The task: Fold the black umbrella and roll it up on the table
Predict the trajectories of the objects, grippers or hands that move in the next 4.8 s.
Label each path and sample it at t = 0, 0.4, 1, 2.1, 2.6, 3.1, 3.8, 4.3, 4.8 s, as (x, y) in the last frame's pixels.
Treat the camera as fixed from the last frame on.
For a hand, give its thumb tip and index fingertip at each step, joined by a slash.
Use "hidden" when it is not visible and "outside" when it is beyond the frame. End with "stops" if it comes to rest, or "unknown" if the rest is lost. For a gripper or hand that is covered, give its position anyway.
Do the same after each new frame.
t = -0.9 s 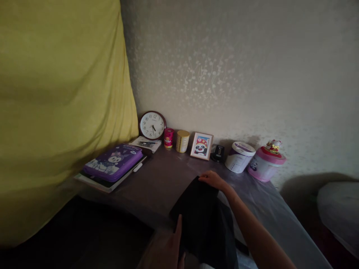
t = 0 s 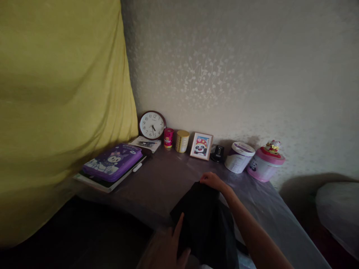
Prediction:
black folding umbrella: (203, 226) (203, 225) (199, 211) (201, 205) (202, 208) (198, 209) stops
right hand: (202, 181)/(201, 182) (194, 185)/(191, 185) (192, 183)/(190, 181) (227, 200)/(217, 196) (210, 184)/(204, 183) (190, 182)/(186, 180) (188, 182)/(183, 182) (193, 190)/(189, 190) (199, 178)/(195, 174)

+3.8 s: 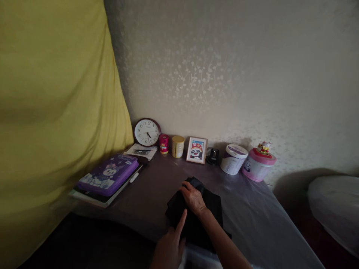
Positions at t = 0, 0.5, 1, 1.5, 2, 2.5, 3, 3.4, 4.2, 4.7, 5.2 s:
left hand: (181, 239)/(183, 212) (181, 239)/(182, 215) (181, 238)/(181, 215) (180, 239)/(179, 215) (180, 236)/(178, 215) (180, 235)/(178, 215) (180, 234)/(177, 215) (180, 234)/(178, 215) (179, 234)/(172, 212) (180, 236)/(183, 216) (179, 236)/(181, 215)
right hand: (183, 191)/(179, 190) (188, 198)/(185, 198) (194, 185)/(191, 181) (190, 185)/(187, 181) (217, 191)/(212, 188) (224, 221)/(217, 214) (215, 209)/(212, 208) (197, 193)/(194, 192) (182, 191)/(178, 191) (181, 192)/(177, 191) (192, 194)/(189, 191)

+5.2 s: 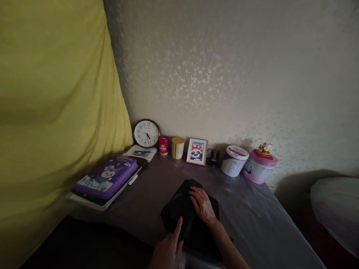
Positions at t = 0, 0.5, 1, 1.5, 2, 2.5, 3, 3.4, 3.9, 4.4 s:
right hand: (193, 197)/(189, 193) (185, 201)/(180, 199) (202, 187)/(199, 184) (222, 214)/(217, 208) (223, 223)/(214, 217) (212, 203)/(206, 201) (190, 194)/(185, 193) (187, 194)/(182, 192) (187, 196)/(181, 193) (196, 193)/(192, 188)

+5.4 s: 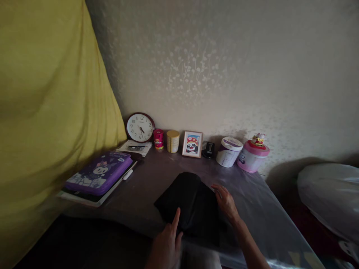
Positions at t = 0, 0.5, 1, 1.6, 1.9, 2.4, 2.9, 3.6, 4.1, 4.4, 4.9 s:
right hand: (216, 191)/(211, 187) (220, 211)/(212, 205) (218, 209)/(209, 201) (202, 190)/(193, 186) (193, 187)/(184, 184) (188, 185)/(182, 184) (188, 187)/(182, 182) (193, 183)/(189, 178) (197, 178)/(193, 175) (216, 197)/(210, 192) (221, 213)/(210, 204)

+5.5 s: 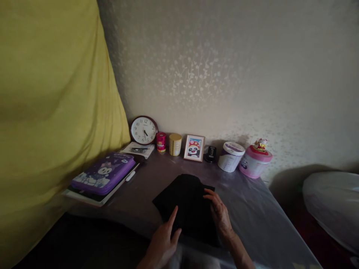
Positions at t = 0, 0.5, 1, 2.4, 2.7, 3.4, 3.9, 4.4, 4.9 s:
right hand: (211, 203)/(204, 198) (192, 187)/(187, 185) (184, 188)/(179, 186) (192, 183)/(190, 179) (184, 190)/(181, 187) (220, 209)/(214, 204) (219, 215)/(212, 209) (218, 215)/(210, 208) (200, 192)/(194, 188)

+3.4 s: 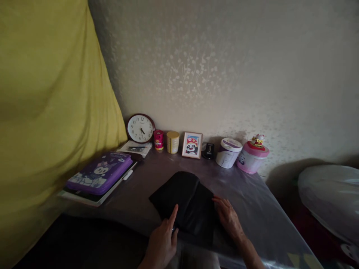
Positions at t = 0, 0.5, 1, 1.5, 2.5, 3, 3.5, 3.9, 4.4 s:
right hand: (218, 205)/(212, 200) (217, 211)/(210, 205) (216, 210)/(208, 204) (198, 189)/(192, 185) (180, 185)/(175, 184) (185, 198)/(181, 196) (189, 186)/(186, 182) (194, 182)/(190, 178) (218, 203)/(213, 198)

